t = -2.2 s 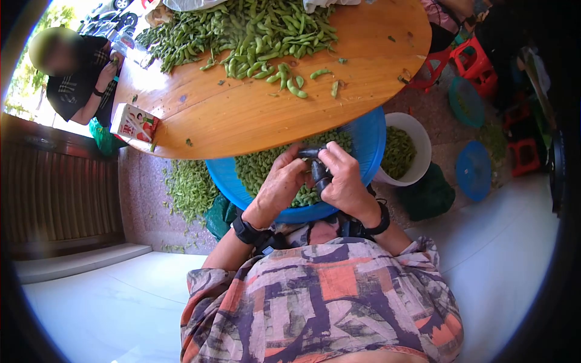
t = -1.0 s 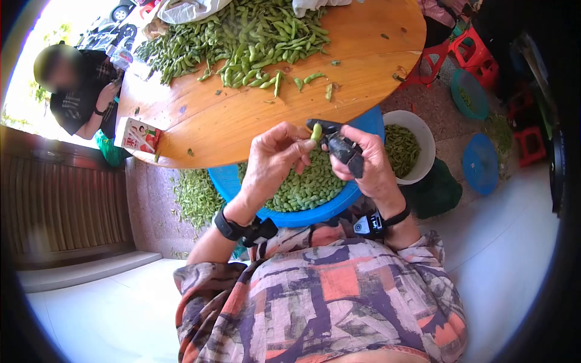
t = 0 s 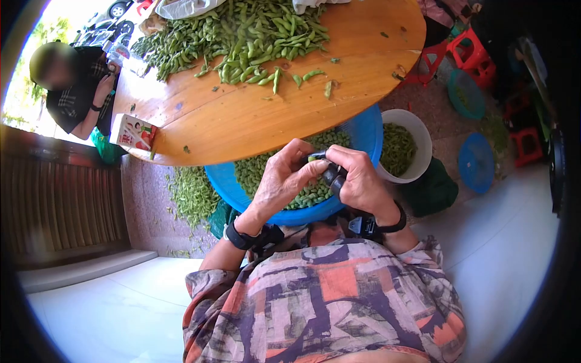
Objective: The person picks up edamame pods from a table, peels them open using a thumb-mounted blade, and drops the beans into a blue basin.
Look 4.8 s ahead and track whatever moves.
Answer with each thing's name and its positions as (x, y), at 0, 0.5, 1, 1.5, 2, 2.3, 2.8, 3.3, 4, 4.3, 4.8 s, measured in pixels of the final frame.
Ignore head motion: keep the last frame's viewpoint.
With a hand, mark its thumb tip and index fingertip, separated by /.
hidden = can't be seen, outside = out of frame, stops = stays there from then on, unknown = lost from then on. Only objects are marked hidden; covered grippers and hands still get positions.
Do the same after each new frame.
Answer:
green edamame pod: (315, 159) (312, 158) (312, 155) (317, 152) (314, 154) (375, 134) hidden hidden hidden hidden hidden
green edamame pod: (312, 74) (312, 74) (312, 74) (312, 74) (312, 74) (312, 74) (315, 73) (326, 137) (318, 161) (314, 166) (307, 173)
left hand: (323, 164)/(316, 153) (310, 161)/(323, 150) (320, 164)/(321, 165) (309, 153)/(316, 157) (310, 158)/(313, 158) (320, 174)/(328, 170) (303, 78)/(306, 71) (317, 149)/(305, 135) (309, 163)/(306, 148) (307, 175)/(302, 155) (299, 187)/(299, 163)
right hand: (329, 171)/(324, 162) (323, 182)/(321, 158) (324, 176)/(321, 152) (338, 154)/(327, 160) (329, 162)/(320, 152) (407, 139)/(391, 151) (420, 154)/(415, 133) (340, 150)/(331, 157) (327, 168)/(324, 175) (324, 179)/(319, 180) (326, 188)/(318, 179)

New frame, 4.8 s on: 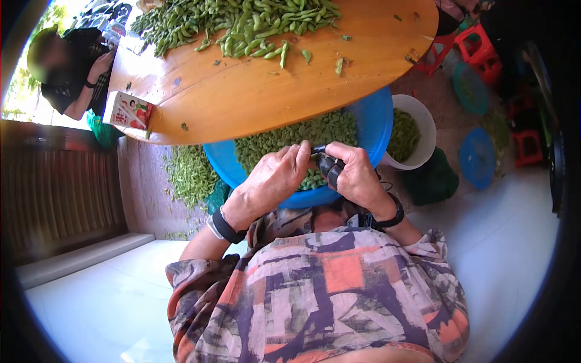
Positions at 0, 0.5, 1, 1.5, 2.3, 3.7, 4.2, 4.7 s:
green edamame pod: (314, 154) (317, 152) (317, 149) (320, 142) hidden hidden hidden hidden
green edamame pod: (283, 55) (283, 55) (283, 55) (283, 55) (283, 55) (326, 149) (321, 172) (321, 147)
left hand: (305, 168)/(306, 143) (302, 167)/(307, 143) (307, 156)/(314, 147) (315, 152)/(323, 137) (301, 107)/(302, 100) (314, 149)/(324, 160) (324, 154)/(319, 153) (324, 154)/(320, 140)
right hand: (334, 171)/(325, 161) (339, 168)/(333, 159) (335, 169)/(324, 161) (338, 162)/(332, 150) (431, 139)/(430, 123) (350, 144)/(340, 155) (343, 173)/(339, 169) (346, 163)/(339, 155)

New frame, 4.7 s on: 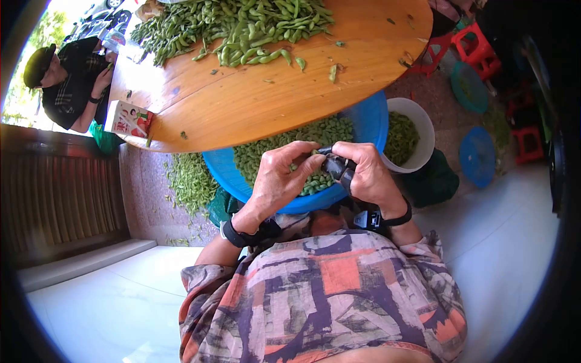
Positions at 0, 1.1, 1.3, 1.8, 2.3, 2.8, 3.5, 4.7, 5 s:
green edamame pod: (317, 152) (312, 142) (315, 143) (355, 124) hidden hidden hidden hidden hidden
green edamame pod: (286, 56) (286, 56) (286, 56) (286, 56) (290, 56) (325, 130) (320, 153) hidden hidden
green edamame pod: (271, 57) (271, 57) (271, 57) (271, 57) (271, 57) (271, 57) (271, 57) (274, 55) (293, 91)
left hand: (319, 159)/(316, 146) (300, 140)/(310, 147) (309, 145)/(313, 160) (314, 149)/(319, 138) (279, 54)/(291, 47) (322, 145)/(317, 138) (317, 156)/(313, 141) (269, 59)/(265, 55) (290, 99)/(287, 98)
right hand: (341, 168)/(333, 161) (328, 156)/(325, 148) (333, 145)/(333, 157) (380, 142)/(370, 144) (439, 140)/(440, 125) (343, 142)/(335, 149) (337, 159)/(328, 148) (434, 137)/(433, 115) (360, 122)/(346, 115)

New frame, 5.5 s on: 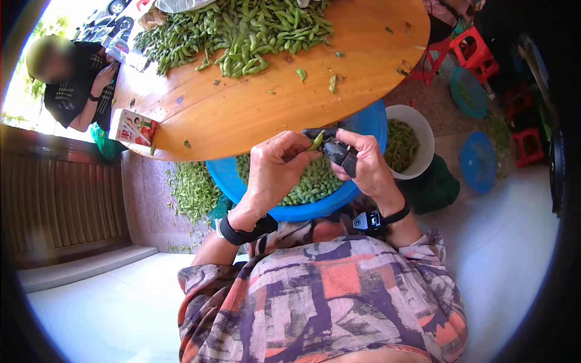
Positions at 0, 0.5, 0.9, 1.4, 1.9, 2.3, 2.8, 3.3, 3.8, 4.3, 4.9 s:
green edamame pod: (317, 141) (323, 154) (324, 166) (316, 155) (311, 148) (310, 150) hidden hidden hidden hidden hidden
left hand: (310, 153)/(308, 149) (322, 166)/(315, 165) (320, 176)/(312, 171) (316, 161)/(313, 170) (312, 166)/(311, 159) (311, 162)/(314, 158) (237, 64)/(230, 48) (249, 41)/(237, 27) outside (252, 55)/(250, 35) (268, 52)/(265, 34)
right hand: (340, 146)/(327, 153) (342, 161)/(333, 163) (339, 160)/(325, 165) (327, 161)/(319, 162) (326, 162)/(322, 151) (324, 159)/(322, 149) (442, 157)/(442, 139) (431, 157)/(428, 140) (424, 154)/(420, 137) (421, 168)/(416, 147) (417, 165)/(412, 149)

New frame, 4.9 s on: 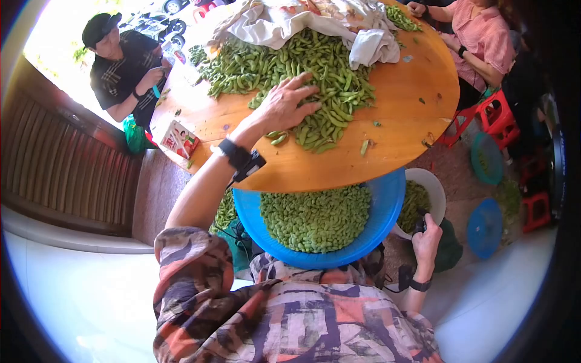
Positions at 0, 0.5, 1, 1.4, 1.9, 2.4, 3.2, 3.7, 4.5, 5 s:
pile of green edamame pods: (300, 79) (298, 81) (293, 84) (298, 93) stops
green edamame pod: hidden hidden hidden (266, 103) (326, 185) (331, 197) (330, 212) (326, 205) (320, 208) (332, 204)
left hand: (316, 108)/(316, 89) (277, 90)/(274, 74) (272, 102)/(279, 96) (265, 103)/(271, 95) (329, 193)/(330, 183) (323, 204)/(326, 200) (330, 217)/(329, 203) (321, 208)/(332, 202) (320, 208)/(326, 206) (321, 205)/(330, 207)
right hand: (423, 229)/(422, 215) (422, 233)/(421, 217) (422, 227)/(422, 218) (424, 223)/(422, 209) (348, 190)/(338, 170) (350, 199)/(337, 200) (345, 215)/(334, 220) (339, 222)/(336, 212) (333, 221)/(332, 207) (341, 215)/(341, 208)

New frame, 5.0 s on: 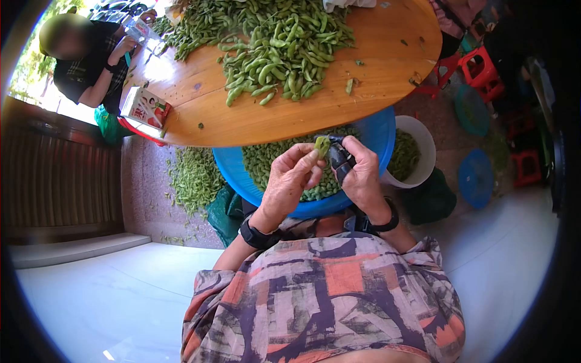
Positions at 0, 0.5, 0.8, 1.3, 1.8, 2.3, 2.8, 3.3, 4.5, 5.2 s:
green edamame pod: (233, 95) (233, 95) (233, 95) (233, 95) (233, 95) (233, 101) (322, 139) (327, 149) (313, 151) (321, 149)
left hand: (311, 148)/(321, 149) (314, 149)/(323, 160) (315, 151)/(325, 158) (314, 148)/(318, 164) (272, 140)/(273, 133) (231, 105)/(228, 98) (317, 149)/(317, 151) (319, 158)/(322, 154) (313, 163)/(321, 143) (318, 155)/(321, 150)
right hand: (334, 157)/(332, 150) (332, 162)/(329, 149) (330, 166)/(327, 152) (334, 151)/(327, 149) (438, 153)/(439, 140) (391, 147)/(383, 128) (335, 155)/(330, 155) (343, 157)/(330, 159) (322, 171)/(321, 155) (331, 162)/(334, 153)

